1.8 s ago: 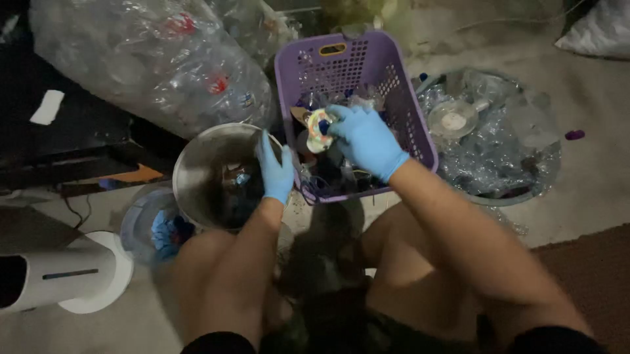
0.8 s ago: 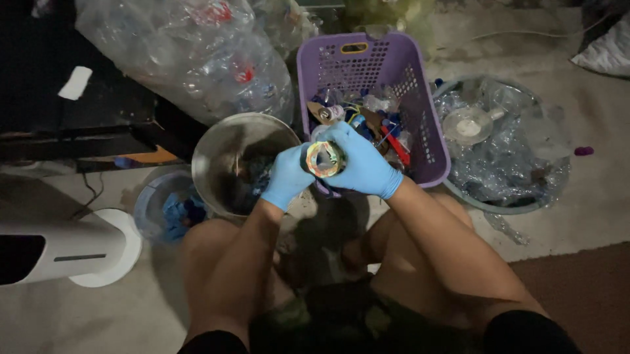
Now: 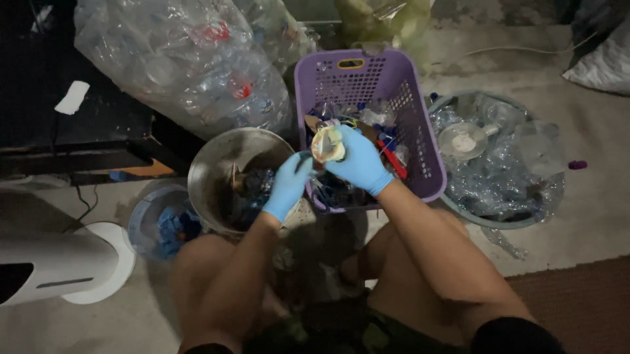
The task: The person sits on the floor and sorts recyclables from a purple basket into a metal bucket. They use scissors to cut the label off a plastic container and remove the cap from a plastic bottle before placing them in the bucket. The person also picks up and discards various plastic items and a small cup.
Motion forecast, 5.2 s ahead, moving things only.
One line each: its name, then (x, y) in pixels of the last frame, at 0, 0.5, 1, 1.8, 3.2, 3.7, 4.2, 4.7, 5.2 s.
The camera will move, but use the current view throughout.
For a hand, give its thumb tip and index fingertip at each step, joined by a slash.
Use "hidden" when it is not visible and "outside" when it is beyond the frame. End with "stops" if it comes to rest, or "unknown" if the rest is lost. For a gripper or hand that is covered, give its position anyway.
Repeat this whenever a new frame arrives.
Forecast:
small plastic cup with yellow-green label: (328, 146) (322, 175) (317, 178) (323, 174) (308, 157) (292, 164) (274, 171) (310, 154) (291, 146)
left hand: (317, 159)/(314, 153) (316, 160)/(318, 166) (319, 170)/(321, 171) (324, 183)/(328, 171) (204, 193)/(198, 181) (159, 226)/(158, 225) (229, 192)/(218, 181) (332, 163)/(310, 140) (297, 130)/(292, 129)
right hand: (322, 164)/(331, 139) (331, 171)/(331, 168) (327, 174)/(322, 169) (332, 168)/(332, 168) (305, 173)/(316, 152) (292, 184)/(303, 161) (266, 196)/(272, 171) (311, 176)/(313, 167) (336, 191)/(340, 180)

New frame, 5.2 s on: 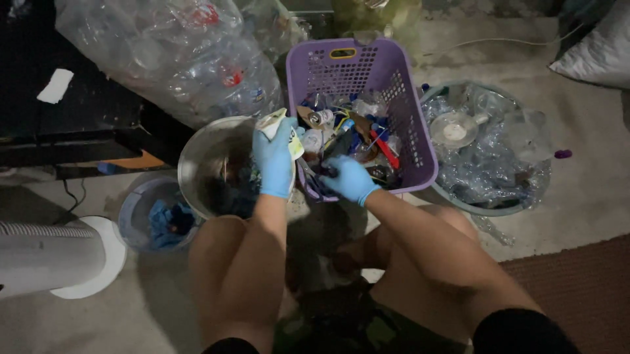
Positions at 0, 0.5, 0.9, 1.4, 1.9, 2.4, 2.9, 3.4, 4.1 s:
small plastic cup with yellow-green label: (279, 132) (272, 137) (286, 140) (294, 132) (287, 131) (286, 136) (277, 137) (276, 138) (259, 129)
scissors with dark handles: (315, 177) (318, 178) (335, 163) (345, 167) (342, 170) (336, 171) (336, 172) (338, 173) (339, 154)
left hand: (284, 116)/(280, 115) (289, 128)/(276, 124) (312, 149)/(288, 135) (316, 142)/(299, 124) (303, 129)/(287, 115) (293, 125)/(274, 123) (291, 138)/(285, 135) (288, 140)/(281, 128) (246, 115)/(243, 123)
right hand: (323, 180)/(327, 169) (320, 191)/(321, 176) (327, 163)/(331, 142) (350, 168)/(342, 177) (348, 169)/(339, 176) (339, 165)/(336, 178) (337, 171)/(339, 186) (341, 172)/(338, 183) (340, 165)/(335, 156)

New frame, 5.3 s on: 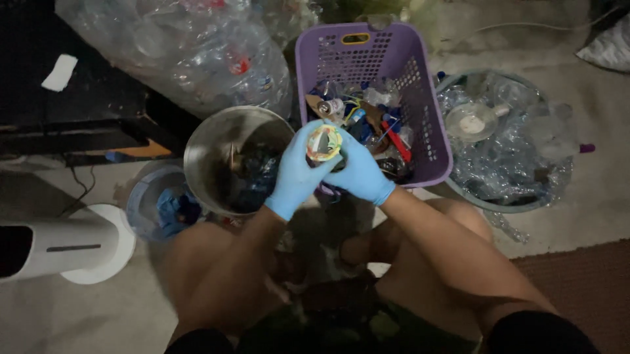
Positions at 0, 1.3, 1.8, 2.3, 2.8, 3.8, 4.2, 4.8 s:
small plastic cup with yellow-green label: (324, 145) (331, 170) stops
left hand: (343, 159)/(323, 125) (336, 161)/(338, 155) (333, 173)/(333, 166) (342, 167)/(340, 164) (341, 168)/(342, 163) (339, 165)/(338, 159) (336, 168)/(335, 164) (334, 166)/(331, 166)
right hand: (317, 178)/(323, 129) (322, 185)/(325, 159) (320, 196)/(321, 166) (323, 180)/(331, 164) (319, 181)/(328, 156) (321, 179)/(329, 147) (321, 174)/(328, 146) (328, 171)/(329, 146)

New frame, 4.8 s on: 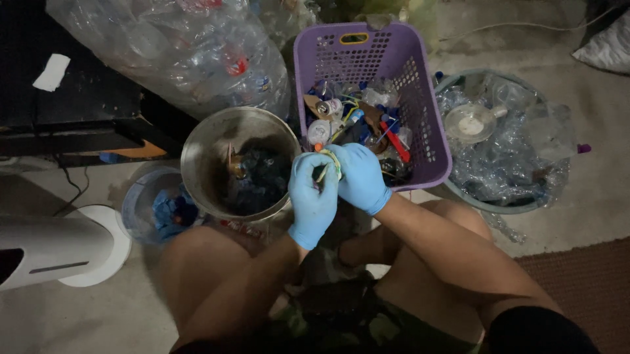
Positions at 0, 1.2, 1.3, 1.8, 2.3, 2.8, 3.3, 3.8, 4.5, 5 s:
small plastic cup with yellow-green label: (328, 167) (339, 170) (341, 169) (339, 151) (316, 160) (304, 167) (299, 158) (283, 155) (276, 148) (274, 151)
scissors with dark handles: hidden hidden hidden (316, 186) (316, 186) (321, 185) (324, 184) (329, 174) (332, 170) (335, 171)
left hand: (333, 165)/(330, 165) (343, 173)/(343, 164) (342, 174)/(345, 164) (253, 153)/(250, 152) (237, 155)/(241, 156) (316, 191)/(312, 157) (319, 173)/(306, 141) (309, 156)/(289, 148) (294, 141)/(278, 135) (286, 137)/(272, 139)
right hand: (327, 169)/(327, 145) (325, 187)/(330, 158) (323, 191)/(330, 161) (328, 167)/(336, 143) (308, 178)/(312, 155) (301, 197)/(299, 127) (326, 195)/(324, 182) (338, 191)/(335, 170) (339, 173)/(329, 174) (340, 173)/(330, 174)

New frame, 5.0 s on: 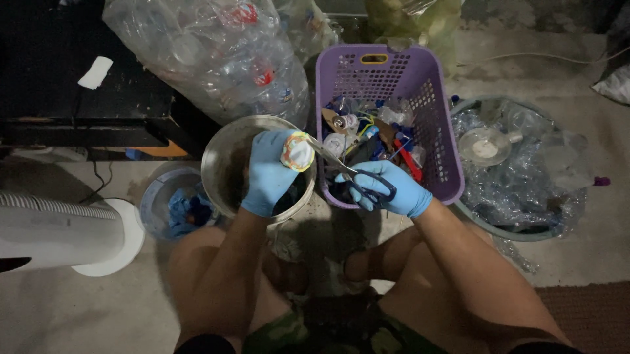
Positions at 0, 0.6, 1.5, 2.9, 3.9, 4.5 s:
small plastic cup with yellow-green label: (297, 151) (290, 161) (298, 153) (341, 179) (348, 184) (345, 174)
scissors with dark handles: (351, 176) (358, 183) (334, 182) hidden hidden hidden
left hand: (309, 139)/(296, 141) (304, 166)/(296, 145) (313, 170)/(304, 145) (347, 174)/(348, 173) (355, 180)/(355, 175) (352, 172)/(350, 174)
right hand: (357, 177)/(347, 177) (358, 187)/(355, 193) (338, 193)/(341, 186) (330, 188)/(344, 179) (341, 199)/(338, 166) (331, 181)/(340, 167)

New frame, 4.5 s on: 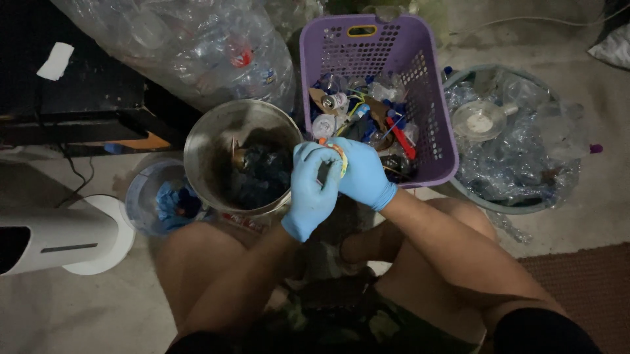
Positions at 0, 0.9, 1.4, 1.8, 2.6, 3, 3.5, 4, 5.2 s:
small plastic cup with yellow-green label: (333, 162) (335, 177) (330, 172) (334, 171) (331, 167) (332, 170) (329, 171) (329, 169) (324, 167)
right hand: (319, 169)/(328, 153) (326, 196)/(316, 159) (318, 183)/(321, 156) (321, 184)/(317, 153) (318, 183)/(326, 161) (322, 185)/(321, 159) (314, 190)/(321, 166) (322, 168)/(325, 154) (321, 169)/(330, 155)

